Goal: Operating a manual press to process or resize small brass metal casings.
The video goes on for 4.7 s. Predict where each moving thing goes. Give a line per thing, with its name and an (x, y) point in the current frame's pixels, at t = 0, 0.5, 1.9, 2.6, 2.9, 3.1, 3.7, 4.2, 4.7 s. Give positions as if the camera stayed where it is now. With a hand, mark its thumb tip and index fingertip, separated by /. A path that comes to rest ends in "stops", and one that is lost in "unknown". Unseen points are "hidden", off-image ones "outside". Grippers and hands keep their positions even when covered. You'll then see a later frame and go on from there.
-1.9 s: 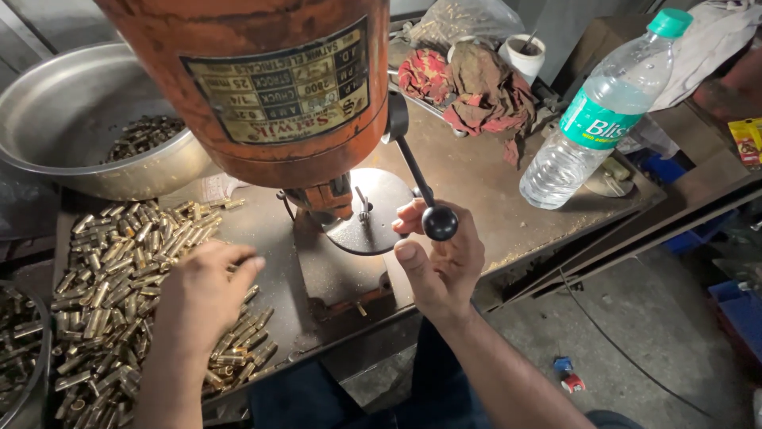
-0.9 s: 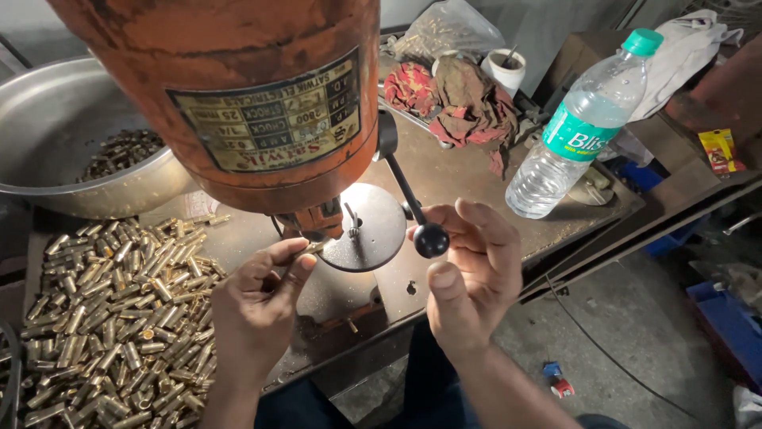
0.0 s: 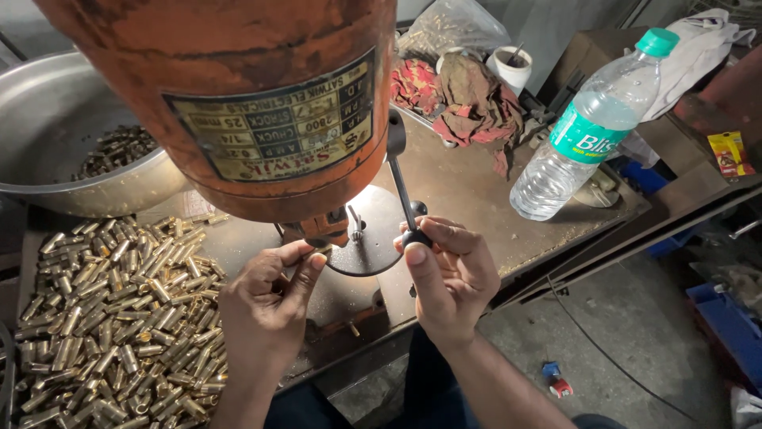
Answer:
black press lever with ball knob: (405, 200) (398, 195) (416, 201) (416, 207) (412, 205) (407, 203) (403, 202) (420, 205) (419, 204)
small brass casing: hidden hidden (268, 299) (317, 252) (320, 251) (321, 252) (321, 253) (314, 251) hidden
left hand: (319, 257)/(307, 246) (319, 257)/(307, 246) (279, 308)/(273, 282) (315, 261)/(302, 247) (317, 261)/(303, 246) (317, 260)/(303, 248) (317, 262)/(306, 248) (312, 265)/(301, 250) (230, 315)/(233, 304)
right hand: (417, 249)/(429, 228) (407, 243)/(419, 218) (400, 258)/(424, 214) (427, 280)/(463, 218) (431, 260)/(449, 233) (422, 258)/(437, 233) (414, 255)/(428, 233) (383, 264)/(417, 219) (381, 262)/(413, 219)

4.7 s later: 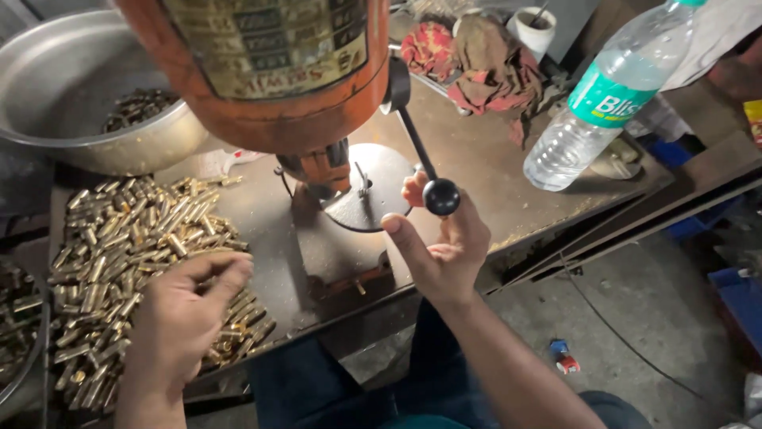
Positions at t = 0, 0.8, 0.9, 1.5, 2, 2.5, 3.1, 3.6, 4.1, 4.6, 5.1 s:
small brass casing: hidden hidden (260, 278) (316, 213) (328, 208) (328, 210) (328, 210) (318, 212) hidden hidden hidden
left hand: (245, 270)/(248, 262) (272, 304)/(266, 289) (274, 287)/(273, 262) (312, 225)/(305, 212) (326, 217)/(314, 205) (326, 218)/(315, 205) (325, 217)/(314, 206) (317, 224)/(311, 206) (72, 45)/(73, 47) (243, 189)/(239, 175) (263, 191)/(260, 188)
right hand: (389, 221)/(422, 179) (378, 253)/(408, 223) (379, 250)/(411, 218) (424, 230)/(479, 174) (436, 214)/(458, 182) (419, 213)/(439, 189) (408, 205)/(429, 184) (378, 221)/(412, 184) (382, 223)/(413, 190) stops

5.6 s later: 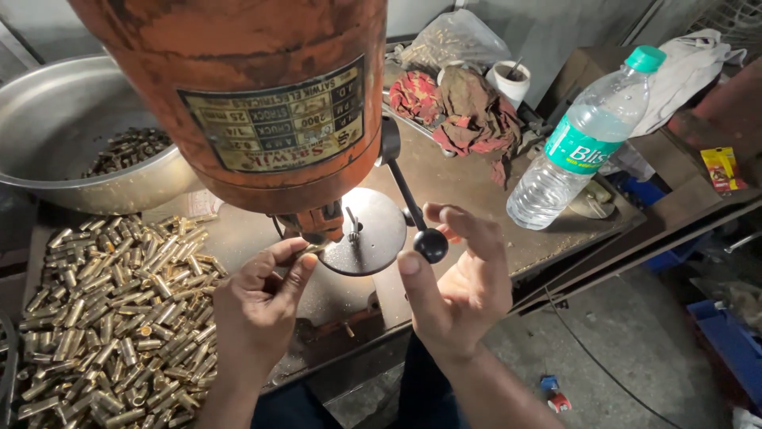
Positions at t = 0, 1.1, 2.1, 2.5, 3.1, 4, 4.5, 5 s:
small brass casing: hidden hidden hidden hidden hidden (244, 266) (276, 250) (317, 250)
left hand: (311, 257)/(300, 243) (317, 254)/(305, 242) (204, 256)/(218, 267) (232, 279)/(227, 269) (230, 267)/(233, 262) (230, 272)/(229, 265) (270, 253)/(268, 247) (318, 260)/(307, 244)
right hand: (406, 254)/(454, 211) (404, 249)/(421, 221) (361, 252)/(401, 215) (364, 251)/(401, 216) (369, 254)/(406, 219) (370, 259)/(408, 221) (369, 261)/(408, 221) (370, 266)/(406, 222)

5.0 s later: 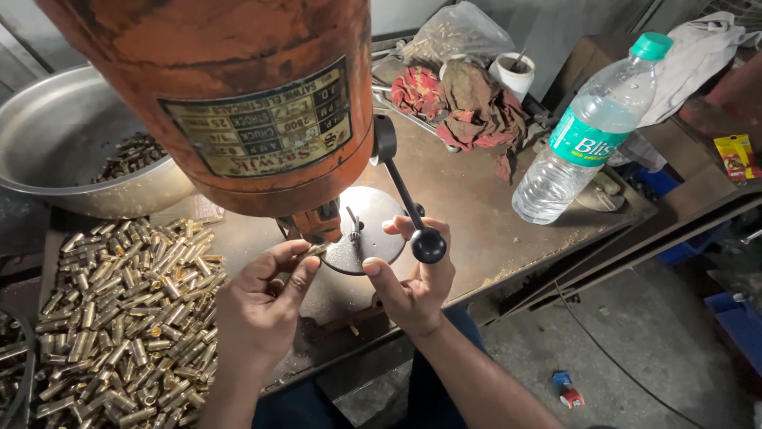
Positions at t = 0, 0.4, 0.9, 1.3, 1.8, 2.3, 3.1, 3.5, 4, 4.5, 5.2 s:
small brass casing: hidden hidden hidden hidden hidden hidden (249, 281) (261, 276) (310, 251) (319, 246) (322, 248)
left hand: (315, 261)/(304, 244) (312, 256)/(303, 243) (317, 256)/(309, 245) (319, 258)/(309, 247) (319, 258)/(309, 247) (299, 260)/(294, 243) (243, 284)/(227, 284) (253, 285)/(247, 279) (295, 258)/(301, 249) (317, 255)/(306, 243) (320, 258)/(309, 246)
right hand: (365, 266)/(400, 221) (407, 273)/(448, 212) (429, 258)/(440, 234) (412, 252)/(426, 233) (407, 249)/(424, 229) (373, 258)/(410, 219) (375, 260)/(408, 220) (376, 260)/(408, 219) (400, 280)/(437, 200) (419, 267)/(447, 204) (412, 253)/(429, 234)

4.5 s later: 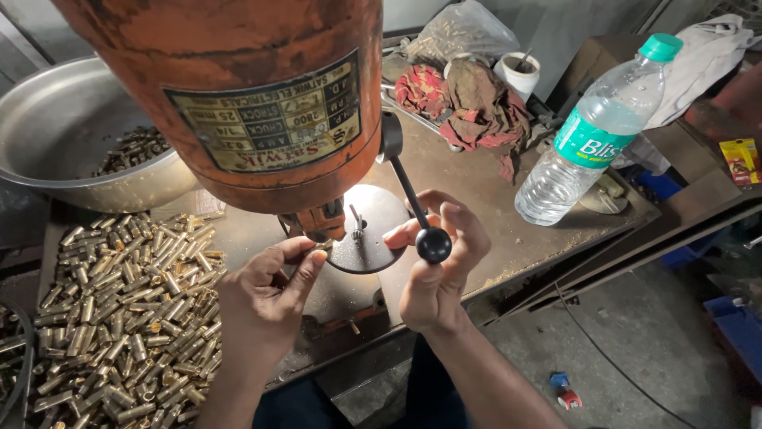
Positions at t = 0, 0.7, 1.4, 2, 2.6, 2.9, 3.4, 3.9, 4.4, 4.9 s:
small brass casing: hidden hidden hidden hidden hidden (245, 270) (315, 247) (322, 244) stops
left hand: (320, 255)/(309, 242) (323, 257)/(312, 245) (321, 258)/(311, 247) (208, 247)/(217, 251) (253, 292)/(223, 287) (255, 280)/(237, 262) (312, 256)/(302, 242) (320, 252)/(309, 239) (321, 255)/(310, 242) (321, 256)/(311, 245)
right hand: (424, 269)/(453, 205) (417, 254)/(434, 235) (408, 250)/(429, 231) (391, 270)/(435, 213) (392, 269)/(433, 215) (394, 267)/(431, 214) (422, 279)/(449, 208) (434, 270)/(443, 213) (417, 253)/(427, 220) (417, 249)/(424, 222)

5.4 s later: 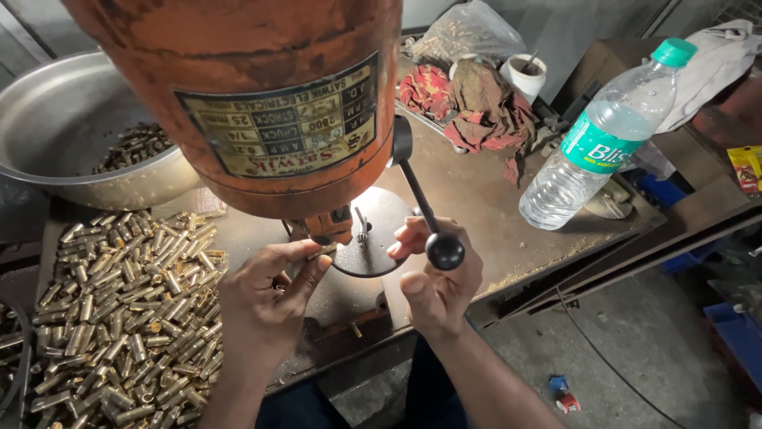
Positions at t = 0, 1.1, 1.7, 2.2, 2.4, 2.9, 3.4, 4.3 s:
small brass casing: hidden hidden (270, 259) (323, 246) (327, 246) (329, 245) (327, 247) (320, 248)
left hand: (323, 258)/(315, 244) (225, 272)/(221, 268) (265, 260)/(261, 256) (321, 256)/(310, 243) (327, 255)/(314, 244) (327, 252)/(316, 243) (328, 254)/(316, 244) (323, 257)/(315, 243)
right hand: (411, 285)/(415, 220) (401, 284)/(411, 233) (405, 285)/(411, 236) (440, 290)/(419, 215) (459, 259)/(416, 206) (434, 258)/(458, 232) (414, 253)/(434, 236) (389, 253)/(432, 218)

